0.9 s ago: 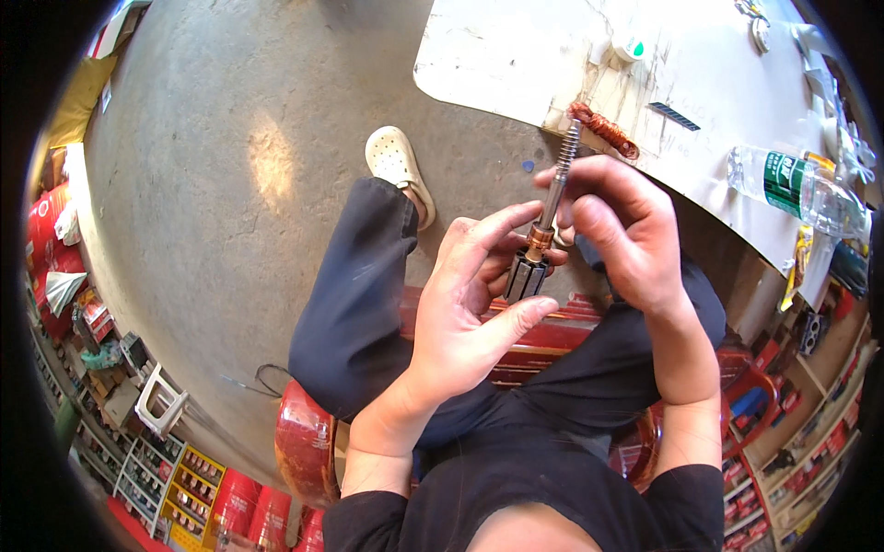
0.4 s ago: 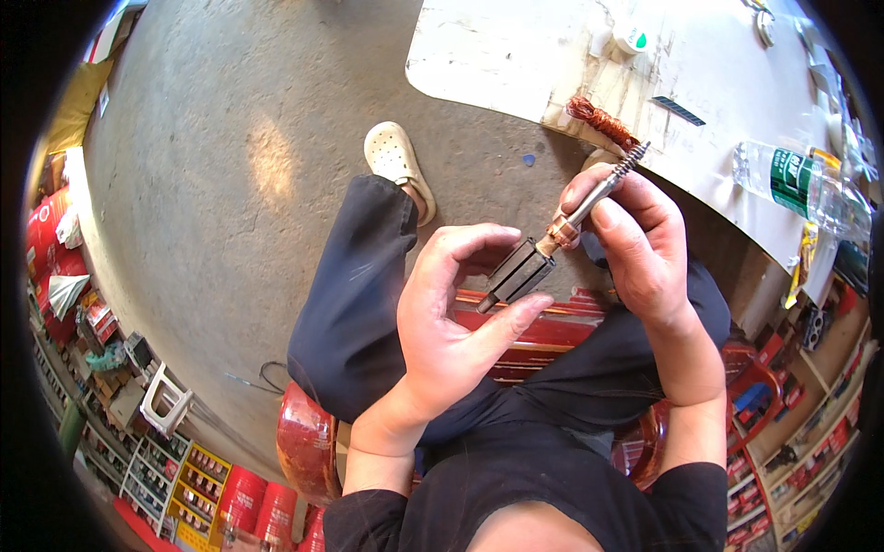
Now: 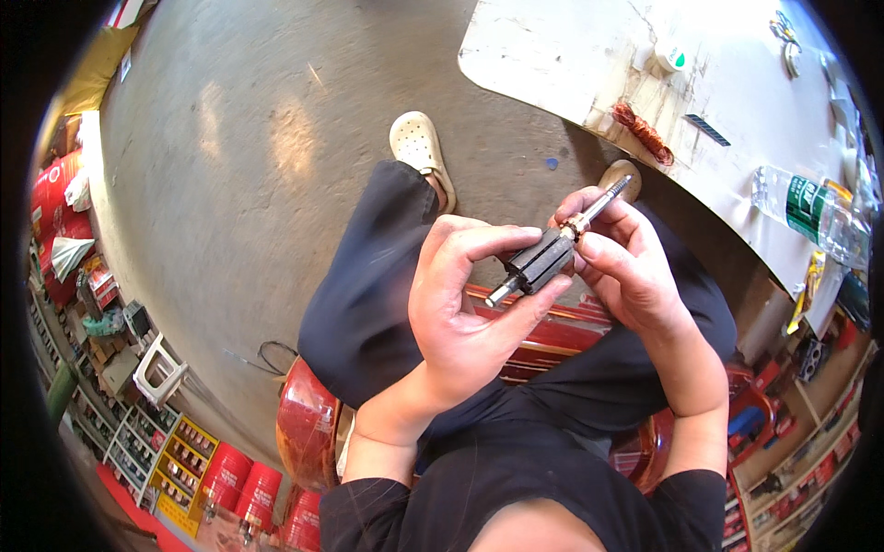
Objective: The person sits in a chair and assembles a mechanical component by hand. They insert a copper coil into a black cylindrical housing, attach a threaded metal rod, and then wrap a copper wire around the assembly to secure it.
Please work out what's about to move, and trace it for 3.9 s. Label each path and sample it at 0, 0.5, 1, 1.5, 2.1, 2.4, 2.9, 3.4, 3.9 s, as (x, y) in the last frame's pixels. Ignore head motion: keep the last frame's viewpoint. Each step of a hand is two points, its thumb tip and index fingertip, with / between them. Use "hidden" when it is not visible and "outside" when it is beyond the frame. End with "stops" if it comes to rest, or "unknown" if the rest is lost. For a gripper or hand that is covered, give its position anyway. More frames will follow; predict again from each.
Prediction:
motor armature with threaded shaft: (565, 236) (555, 240) (561, 239) (567, 245) (570, 249) (570, 251) (568, 247) (517, 182) (425, 112)
copper wire bundle: (642, 132) (642, 132) (642, 132) (642, 132) (642, 132) (642, 132) (642, 132) (643, 122) (610, 213)
left hand: (554, 283)/(524, 235) (554, 279)/(521, 237) (549, 277)/(514, 234) (548, 289)/(520, 239) (546, 277)/(554, 226) (543, 271)/(560, 229) (544, 270)/(562, 231) (512, 209)/(549, 193) (490, 123)/(481, 142)
right hand: (582, 241)/(561, 209) (570, 235)/(544, 220) (576, 251)/(559, 220) (577, 264)/(570, 219) (571, 271)/(582, 233) (572, 266)/(586, 238) (567, 267)/(581, 232) (639, 134)/(652, 113) (628, 219)/(579, 213)

